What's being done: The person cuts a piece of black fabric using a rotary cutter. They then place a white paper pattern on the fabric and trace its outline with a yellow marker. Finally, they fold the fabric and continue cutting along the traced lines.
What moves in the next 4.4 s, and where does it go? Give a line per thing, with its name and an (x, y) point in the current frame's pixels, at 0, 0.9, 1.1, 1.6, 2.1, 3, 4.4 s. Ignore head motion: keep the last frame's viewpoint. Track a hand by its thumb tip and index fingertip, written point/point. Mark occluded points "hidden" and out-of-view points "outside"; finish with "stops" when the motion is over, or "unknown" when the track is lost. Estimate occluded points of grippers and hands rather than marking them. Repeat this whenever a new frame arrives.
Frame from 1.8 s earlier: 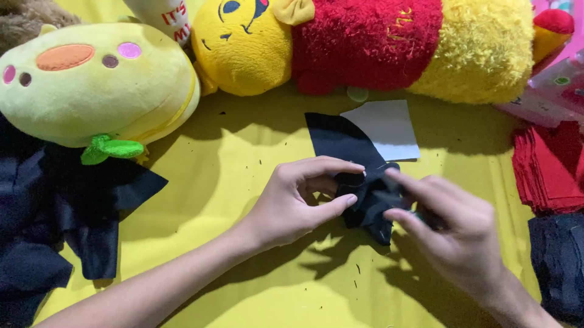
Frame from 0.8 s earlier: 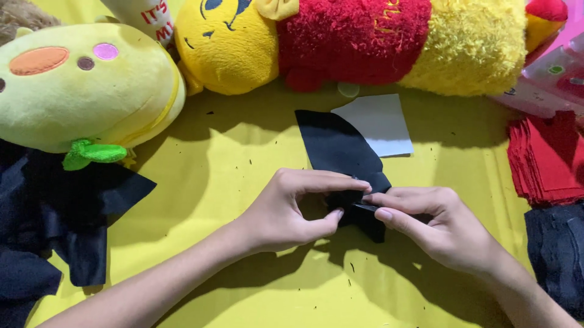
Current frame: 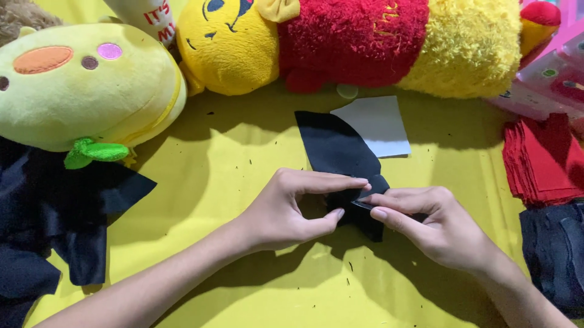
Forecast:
left hand: (341, 212)/(364, 185) (346, 209)/(362, 178) (348, 211)/(363, 179) (347, 212)/(365, 179) (349, 215)/(366, 181) (350, 219)/(369, 185) (347, 206)/(361, 165)
right hand: (375, 216)/(361, 201) (372, 212)/(356, 202) (372, 211)/(356, 201) (371, 213)/(355, 204) (370, 214)/(354, 206) (367, 215)/(377, 234) (375, 204)/(359, 196)

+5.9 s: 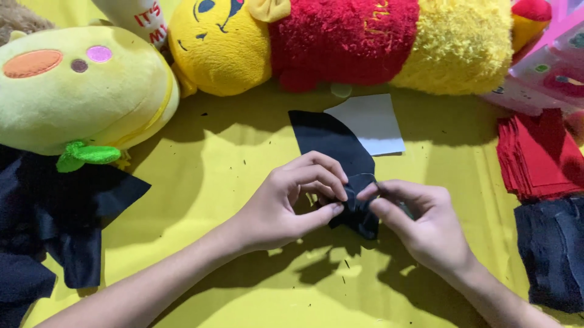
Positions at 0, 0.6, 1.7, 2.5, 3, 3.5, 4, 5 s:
red and green thread snips: (401, 206) (387, 212) (369, 200) (363, 202) stops
small black fabric cutout: (356, 202) (355, 197) (342, 204) (340, 209) stops
left hand: (342, 208)/(344, 201) (349, 210)/(340, 203) (336, 188)/(337, 183) (340, 199)/(338, 188) (341, 200)/(339, 175) (341, 201)/(336, 175) (339, 202)/(328, 174) (340, 197)/(324, 171)
right hand: (371, 202)/(360, 199) (360, 212)/(365, 214) (376, 203)/(348, 203) (369, 210)/(357, 206) (366, 211)/(352, 202) stops

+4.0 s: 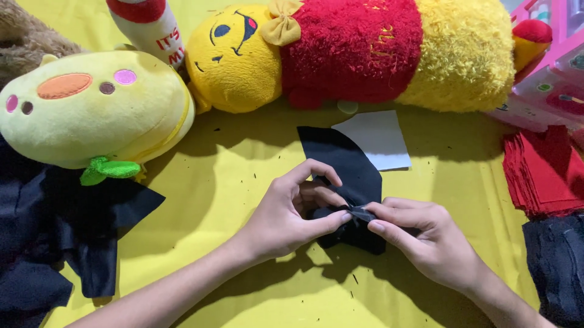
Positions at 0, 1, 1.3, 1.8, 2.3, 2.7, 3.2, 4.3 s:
right hand: (372, 226)/(358, 215) (373, 225)/(357, 216) (371, 226)/(355, 218) (369, 227)/(357, 223) (369, 224)/(362, 230) (373, 222)/(358, 218) (372, 222)/(357, 216) (369, 224)/(357, 227)

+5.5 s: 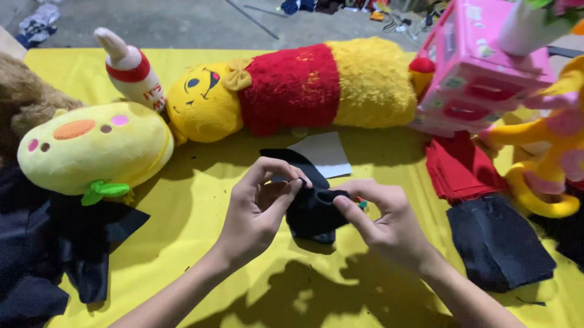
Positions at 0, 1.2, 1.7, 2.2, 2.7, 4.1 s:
red and green thread snips: (360, 203) (360, 203) (360, 203) (360, 203) (334, 171) (324, 164)
large curved black fabric piece: (301, 166) (301, 166) (301, 166) (301, 166) (282, 202) (294, 190)
small black fabric cutout: (315, 210) (507, 221) (489, 222) (480, 218) stops
left hand: (299, 183)/(294, 182) (483, 194)/(484, 181) (468, 196)/(468, 188) (314, 190)/(305, 165) (255, 194)/(255, 193) (240, 184)/(244, 190)
right hand: (338, 201)/(332, 199) (505, 179)/(512, 180) (483, 211)/(482, 187) (365, 217)/(360, 191) (346, 172)/(350, 170) (349, 174)/(337, 173)

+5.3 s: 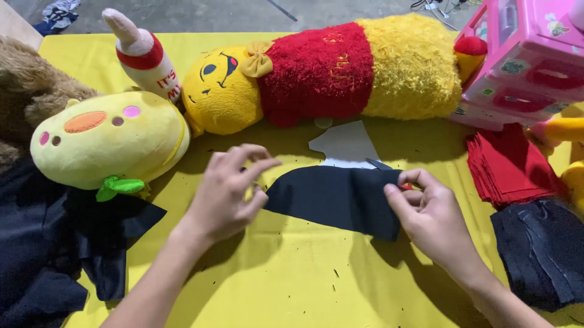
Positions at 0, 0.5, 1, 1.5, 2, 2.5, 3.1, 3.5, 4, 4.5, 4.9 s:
red and green thread snips: (401, 180) (406, 171) (422, 165) stops
white paper pattern: (347, 146) (347, 146) (347, 146) (347, 146) (347, 154) (348, 197) (350, 197) (355, 205) (358, 202) (341, 213) (349, 232)
large curved black fabric piece: (338, 199) (344, 202) (328, 199) (330, 200) (339, 207) (306, 184) (306, 184) (306, 184) (306, 184) (303, 201) (315, 201)
left hand: (259, 190)/(279, 164) (316, 251)/(323, 201) (304, 223)/(299, 182) (302, 200)/(310, 179) (323, 221)/(321, 189) (300, 198)/(304, 178) (325, 237)/(324, 222) (324, 237)/(332, 211) (327, 236)/(331, 218) (307, 208)/(300, 205) (285, 201)/(302, 193)
right hand: (391, 192)/(394, 187) (402, 184)/(412, 171) (362, 212)/(354, 185) (354, 199)/(353, 166) (376, 180)/(358, 170) (382, 188)/(372, 173) (369, 195)/(372, 169) (372, 194)/(369, 175) (394, 186)/(387, 181) (343, 221)/(342, 164) (352, 220)/(355, 211)

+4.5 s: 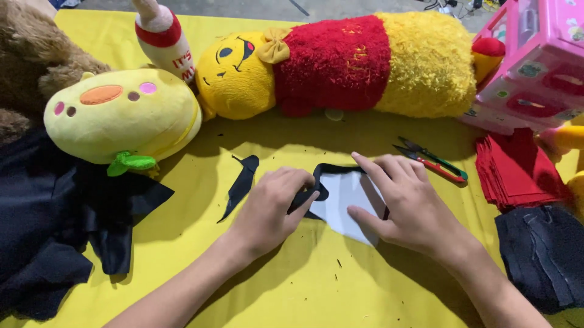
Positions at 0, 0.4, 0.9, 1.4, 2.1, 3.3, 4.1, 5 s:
white paper pattern: (349, 204) (358, 222) (356, 236) (372, 213) (400, 236) (349, 229) stops
large curved black fabric piece: (318, 185) (330, 187) (315, 203) (325, 210) (337, 183) stops
round pale yellow chalk: (334, 115) (334, 115) (334, 115) (334, 115) (334, 115) (334, 115) hidden (380, 161)
left hand: (315, 196)/(309, 193) (295, 188)/(313, 180) (295, 172)/(307, 160) (326, 210)/(325, 184) (337, 266)/(353, 199) (338, 269)/(353, 224) (330, 253)/(337, 192) (348, 279)/(367, 234)
right hand: (350, 212)/(353, 155) (361, 210)/(365, 202) (368, 221)/(360, 221) (384, 202)/(383, 200) (413, 234)/(410, 232) (410, 181)/(415, 157) (349, 141)/(343, 131) (385, 152)/(383, 151)

